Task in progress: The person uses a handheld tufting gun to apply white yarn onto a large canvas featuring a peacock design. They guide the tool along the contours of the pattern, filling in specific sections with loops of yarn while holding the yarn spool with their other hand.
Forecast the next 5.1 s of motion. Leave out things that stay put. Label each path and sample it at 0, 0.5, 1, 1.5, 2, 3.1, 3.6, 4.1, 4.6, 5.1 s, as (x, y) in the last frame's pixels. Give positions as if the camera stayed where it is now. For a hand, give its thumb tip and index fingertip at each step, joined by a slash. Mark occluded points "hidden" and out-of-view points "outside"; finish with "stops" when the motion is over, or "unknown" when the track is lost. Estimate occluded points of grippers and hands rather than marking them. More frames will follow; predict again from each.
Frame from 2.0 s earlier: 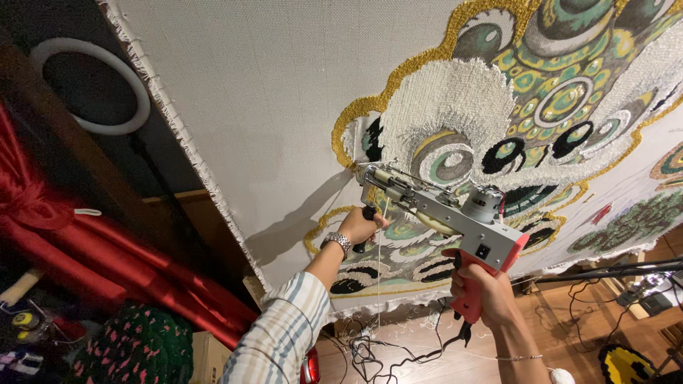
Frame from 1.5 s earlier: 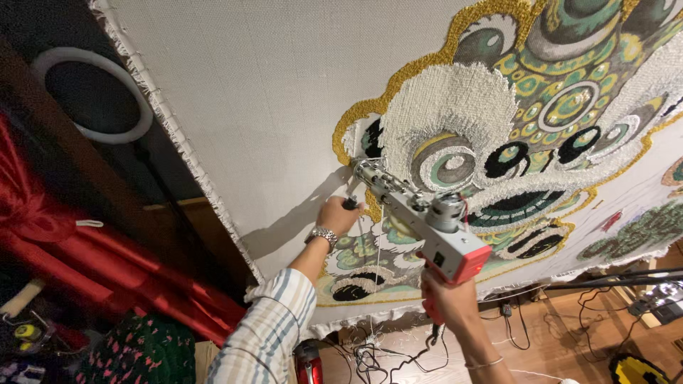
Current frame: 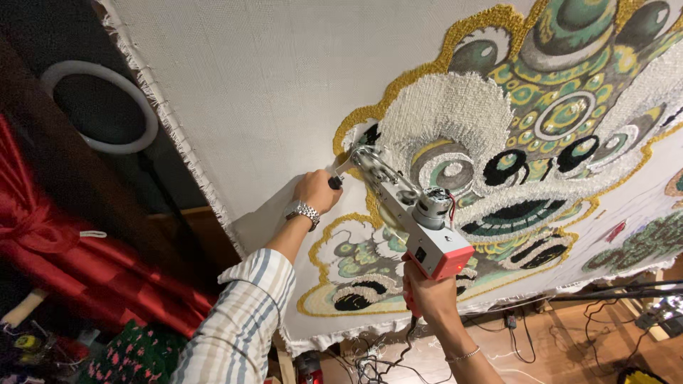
grey and red tufting gun: (416, 226) (419, 217) (419, 210) (420, 205) (422, 206) (431, 194) (436, 195) (439, 199) (499, 205) (558, 206)
white yarn strand: hidden hidden hidden (356, 204) hidden hidden (362, 217) (397, 243) (437, 272) (453, 278)
left hand: (338, 189)/(330, 188) (338, 181)/(330, 182) (337, 172)/(330, 172) (340, 166)/(331, 168) (342, 166)/(333, 167) (347, 163)/(337, 163) (349, 165)/(338, 164) (350, 169)/(340, 167) (419, 193)/(409, 181) (445, 216)/(454, 217)
right hand: (409, 265)/(407, 261) (408, 255)/(404, 249) (407, 249)/(405, 248) (408, 247)/(406, 241) (405, 249)/(401, 238) (407, 239)/(406, 236) (413, 239)/(406, 230) (417, 244)/(409, 235) (500, 268)/(471, 244) (630, 276)/(552, 253)

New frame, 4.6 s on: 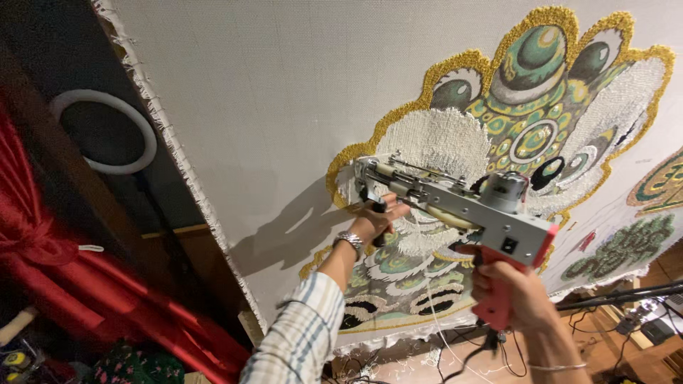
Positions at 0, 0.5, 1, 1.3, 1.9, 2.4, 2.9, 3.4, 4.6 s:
grey and red tufting gun: (480, 217) (531, 215) (520, 210) (388, 208) (400, 278) (398, 291) (412, 291) (466, 281) (491, 284)
white yarn strand: (429, 283) (444, 288) (444, 286) (491, 322) (556, 217) (583, 189) hidden hidden (387, 364)
white yarn ball: hidden hidden hidden outside (576, 374) outside outside stops
left hand: (409, 208)/(399, 199) (433, 229)/(442, 230) (431, 233)/(440, 236) (331, 237)/(338, 236) (356, 289)/(357, 294) (355, 302)/(357, 308) (364, 297)/(365, 300) (392, 289)/(393, 294) (407, 292)/(400, 301)
right hand: (485, 271)/(458, 252) (594, 270)/(528, 255) (446, 322)/(460, 330) (633, 380)/outside (632, 152)/(613, 162) (582, 194)/(591, 203) (614, 240)/(615, 215) (516, 313)/(494, 299) (518, 316)/(498, 325)

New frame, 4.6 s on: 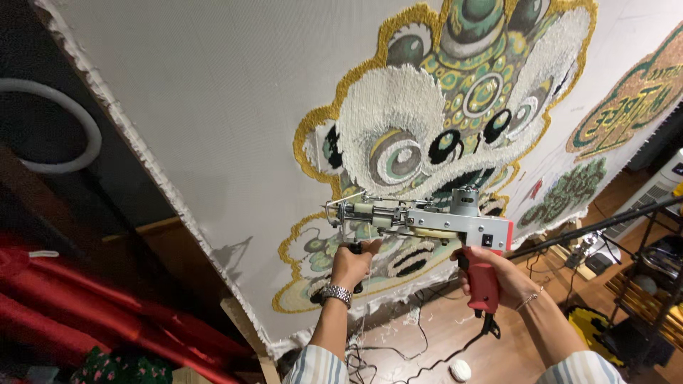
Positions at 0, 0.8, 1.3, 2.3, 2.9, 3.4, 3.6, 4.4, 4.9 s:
grey and red tufting gun: (450, 224) (439, 187) (427, 174) (381, 173) (383, 170) (383, 166) (383, 166) (392, 168) (441, 172)
white yarn strand: (366, 309) (347, 259) (341, 254) (348, 219) hidden hidden hidden hidden (360, 227)
left hand: (378, 244)/(372, 253) (356, 184)/(343, 205) (350, 175)/(338, 194) (288, 161)/(282, 163) (290, 160)/(283, 163) (288, 159)/(285, 161) (289, 153)/(286, 158) (304, 159)/(296, 158) (369, 170)/(372, 174)
right hand: (474, 247)/(458, 258) (439, 218)/(427, 229) (429, 206)/(413, 217) (367, 216)/(364, 213) (367, 210)/(364, 208) (368, 207)/(363, 204) (368, 205)/(364, 202) (379, 209)/(370, 204) (446, 223)/(421, 211)

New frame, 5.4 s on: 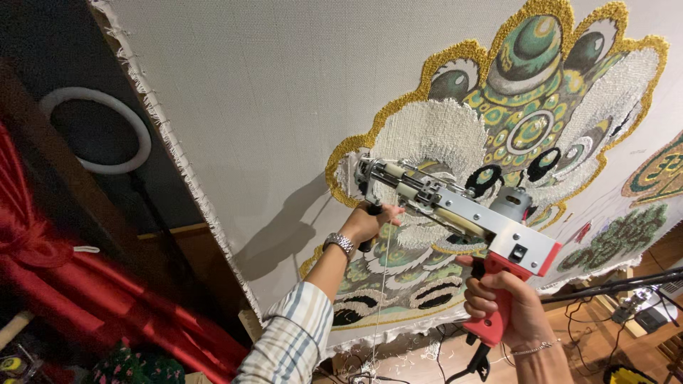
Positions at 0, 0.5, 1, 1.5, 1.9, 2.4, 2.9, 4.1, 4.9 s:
grey and red tufting gun: (482, 220) (473, 217) (462, 210) (423, 194) (424, 202) (424, 201) (424, 200) (455, 202) (487, 234)
white yarn strand: (384, 272) (368, 275) (370, 272) (350, 262) (367, 248) (368, 259) hidden (394, 254) (391, 275)
left hand: (395, 209)/(401, 214) (382, 214)/(386, 219) (382, 205)/(380, 212) (357, 190)/(349, 197) (331, 185)/(324, 184) (332, 183)/(325, 182) (334, 183)/(329, 184) (380, 193)/(375, 190) (404, 214)/(405, 211)
right hand: (489, 278)/(459, 262) (473, 271)/(445, 255) (457, 263)/(433, 246) (406, 241)/(394, 232) (405, 248)/(397, 240) (405, 244)/(400, 238) (407, 248)/(401, 241) (444, 251)/(424, 239) (484, 281)/(462, 270)

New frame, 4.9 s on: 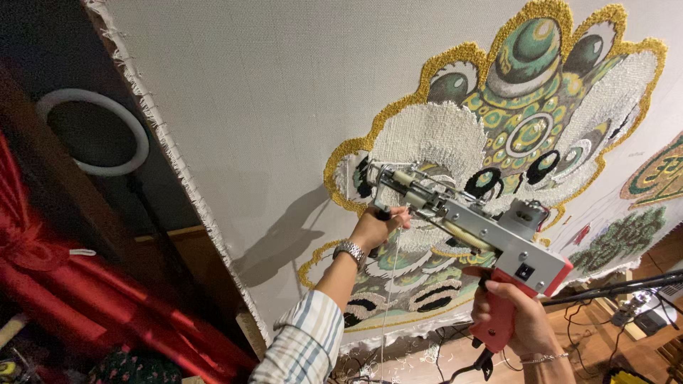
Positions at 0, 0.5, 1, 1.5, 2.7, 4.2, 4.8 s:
grey and red tufting gun: (491, 235) (479, 246) (475, 258) (462, 260) (402, 249) (401, 241) (404, 239)
white yarn strand: (393, 277) (385, 285) (382, 300) (378, 306) (365, 281) (374, 277) (366, 272)
left hand: (406, 215)/(407, 212) (395, 227)/(397, 231) (397, 244)/(393, 246) (393, 248)/(388, 247) (342, 225)/(331, 231) (336, 216)/(329, 220) (335, 211)/(329, 212)
right hand: (489, 284)/(466, 272) (494, 278)/(485, 276) (479, 286)/(475, 287) (466, 288)/(466, 286) (396, 282)/(401, 274) (395, 279)/(396, 270) (395, 273)/(395, 270)

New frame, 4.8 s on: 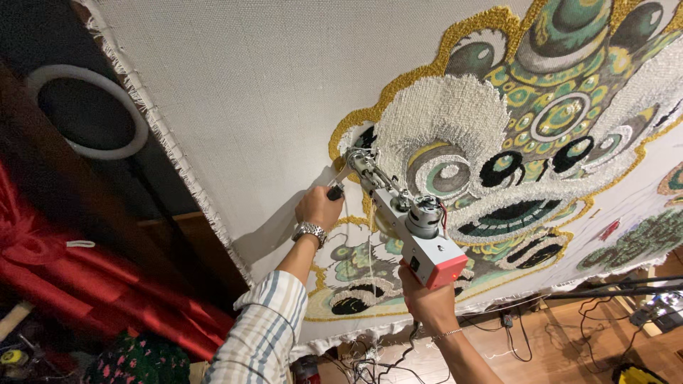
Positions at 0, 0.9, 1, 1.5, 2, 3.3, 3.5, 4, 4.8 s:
grey and red tufting gun: (414, 229) (417, 216) (417, 215) (421, 210) (423, 208) (484, 258) (475, 256) (463, 251) (433, 240)
white yarn strand: (371, 261) (375, 266) (376, 263) (370, 259) (364, 255) (387, 293) (380, 296) (374, 293) (370, 279)
left hand: (341, 195)/(334, 195) (342, 181)/(334, 178) (341, 179)/(333, 179) (342, 172)/(332, 172) (342, 168)/(335, 171) (398, 232)/(400, 234) (394, 237)/(394, 244) (389, 240)/(388, 246) (382, 223)/(375, 229)
right hand: (402, 267)/(402, 263) (405, 256)/(405, 255) (406, 257)/(405, 251) (409, 253)/(407, 247) (407, 251)/(407, 253) (480, 306)/(463, 288) (473, 303)/(455, 289) (461, 296)/(446, 284) (427, 282)/(421, 272)

